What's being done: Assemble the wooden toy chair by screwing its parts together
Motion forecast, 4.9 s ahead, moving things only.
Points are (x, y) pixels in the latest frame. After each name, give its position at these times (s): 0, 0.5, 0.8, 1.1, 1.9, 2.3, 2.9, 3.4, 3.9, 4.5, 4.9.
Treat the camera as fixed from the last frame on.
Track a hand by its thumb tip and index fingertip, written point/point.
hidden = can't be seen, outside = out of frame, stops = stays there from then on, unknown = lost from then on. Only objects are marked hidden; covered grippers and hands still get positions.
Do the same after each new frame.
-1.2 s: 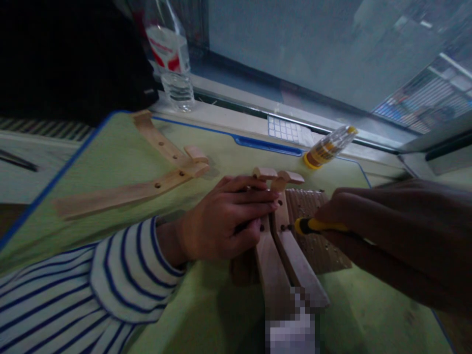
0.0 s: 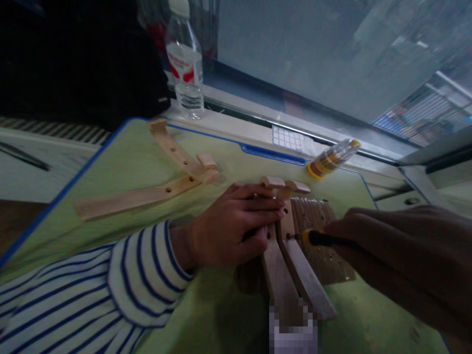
yellow and black screwdriver: (326, 239) (330, 240) (327, 239) (327, 241) (326, 239) (326, 238) (336, 237) (343, 236) (375, 186) (334, 190) (330, 190)
left hand: (267, 231)/(288, 220) (265, 229)/(287, 217) (257, 205)/(261, 201) (261, 199)/(268, 174) (270, 231)/(271, 170) (264, 235)/(273, 171) (262, 204)/(265, 174) (262, 203)/(267, 173) (267, 211)/(270, 174) stops
right hand: (346, 251)/(318, 242) (340, 254)/(336, 248) (333, 259)/(331, 247) (336, 260)/(322, 250) (334, 251)/(318, 252) (332, 256)/(316, 246) (338, 259)/(325, 239) (343, 255)/(332, 246) (366, 194)/(361, 180) (331, 199)/(331, 190) (330, 202)/(330, 191)

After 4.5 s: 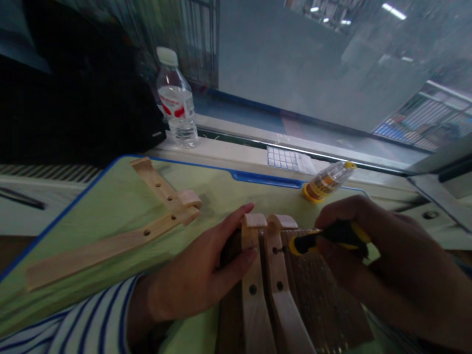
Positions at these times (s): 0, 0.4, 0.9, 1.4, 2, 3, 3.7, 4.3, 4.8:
yellow and black screwdriver: (327, 237) (322, 236) (318, 240) (315, 235) (315, 237) (311, 241) (310, 248) (306, 244) (304, 241)
right hand: (325, 247)/(323, 237) (324, 252)/(322, 238) (312, 259)/(321, 251) (311, 246)/(316, 240) (305, 244)/(313, 239) (303, 253)/(310, 247) (309, 266)/(323, 260) (305, 267)/(323, 260) (296, 245)/(307, 241)

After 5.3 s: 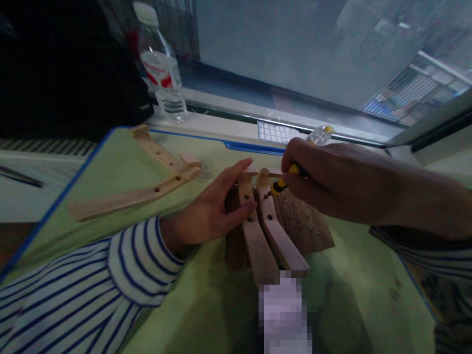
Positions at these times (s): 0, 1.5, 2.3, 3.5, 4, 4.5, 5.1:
yellow and black screwdriver: (286, 178) (283, 175) (276, 175) (286, 179) (282, 181) (279, 183) (280, 178)
right hand: (291, 182)/(292, 178) (290, 186)/(301, 183) (279, 183)/(287, 184) (295, 179)/(289, 178) unknown

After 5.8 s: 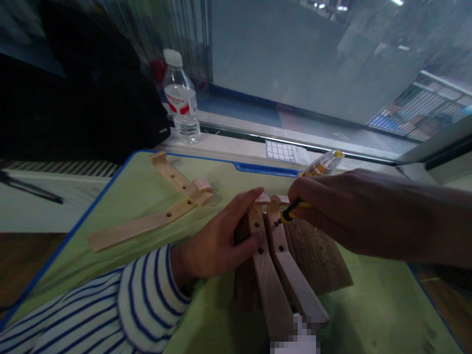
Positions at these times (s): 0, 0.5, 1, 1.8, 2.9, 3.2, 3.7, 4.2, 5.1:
yellow and black screwdriver: (294, 208) (295, 209) (297, 211) (297, 207) (293, 202) (306, 201) (295, 200) (303, 200) (304, 202)
left hand: (259, 241)/(264, 190) (259, 240)/(263, 191) (259, 239)/(263, 192) (259, 237)/(261, 192) (291, 221)/(295, 213) (293, 220)/(297, 216) (288, 217)/(289, 214) (293, 218)/(292, 212) (289, 216)/(289, 216)
right hand: (302, 223)/(302, 216) (300, 220)/(306, 213) (308, 227)/(302, 221) (301, 219)/(309, 216) (304, 219)/(295, 211) (312, 215)/(296, 195) (309, 206)/(295, 212) (307, 213)/(285, 207) (306, 212)/(286, 207)

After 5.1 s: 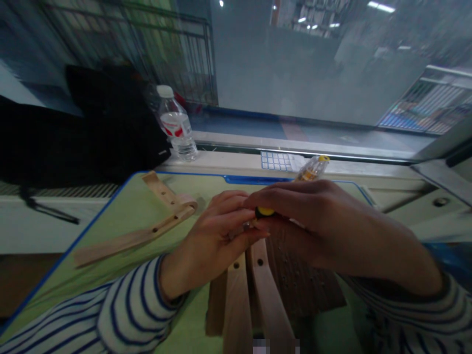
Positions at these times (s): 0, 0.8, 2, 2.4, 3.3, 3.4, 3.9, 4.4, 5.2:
yellow and black screwdriver: (264, 213) (264, 214) (266, 214) (266, 215) (307, 204) (331, 217) (290, 244) (275, 248) (273, 250)
left hand: (262, 229)/(264, 229) (264, 232)/(261, 228) (259, 228)/(265, 218) (257, 230)/(267, 218) (246, 227)/(254, 205) (240, 230)/(244, 206) (239, 246)/(234, 204) (240, 249)/(234, 206) (241, 250)/(234, 206)
right hand: (265, 225)/(245, 220) (265, 223)/(248, 217) (265, 220)/(254, 213) (262, 223)/(251, 212) (312, 213)/(290, 189) (338, 223)/(313, 192) (305, 250)/(274, 227) (294, 254)/(266, 232) (294, 258)/(266, 234)

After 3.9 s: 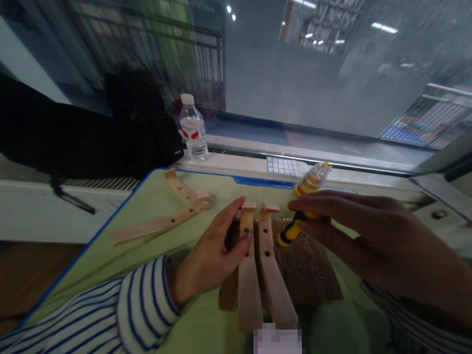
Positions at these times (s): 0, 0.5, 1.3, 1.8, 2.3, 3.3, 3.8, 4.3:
yellow and black screwdriver: (297, 225) (285, 229) (283, 231) (283, 236) (285, 236) (286, 232) (282, 236) (284, 241)
left hand: (248, 237)/(245, 200) (249, 240)/(245, 201) (250, 240)/(245, 201) (250, 241)/(246, 201) (250, 239)/(247, 200) (279, 249)/(282, 234) (278, 254)/(280, 248) (277, 255)/(280, 237)
right hand: (309, 231)/(285, 212) (300, 234)/(278, 217) (300, 237)/(278, 218) (294, 240)/(278, 233) (293, 241)/(282, 231) (286, 252)/(269, 219) (289, 251)/(274, 235) (289, 257)/(271, 230)

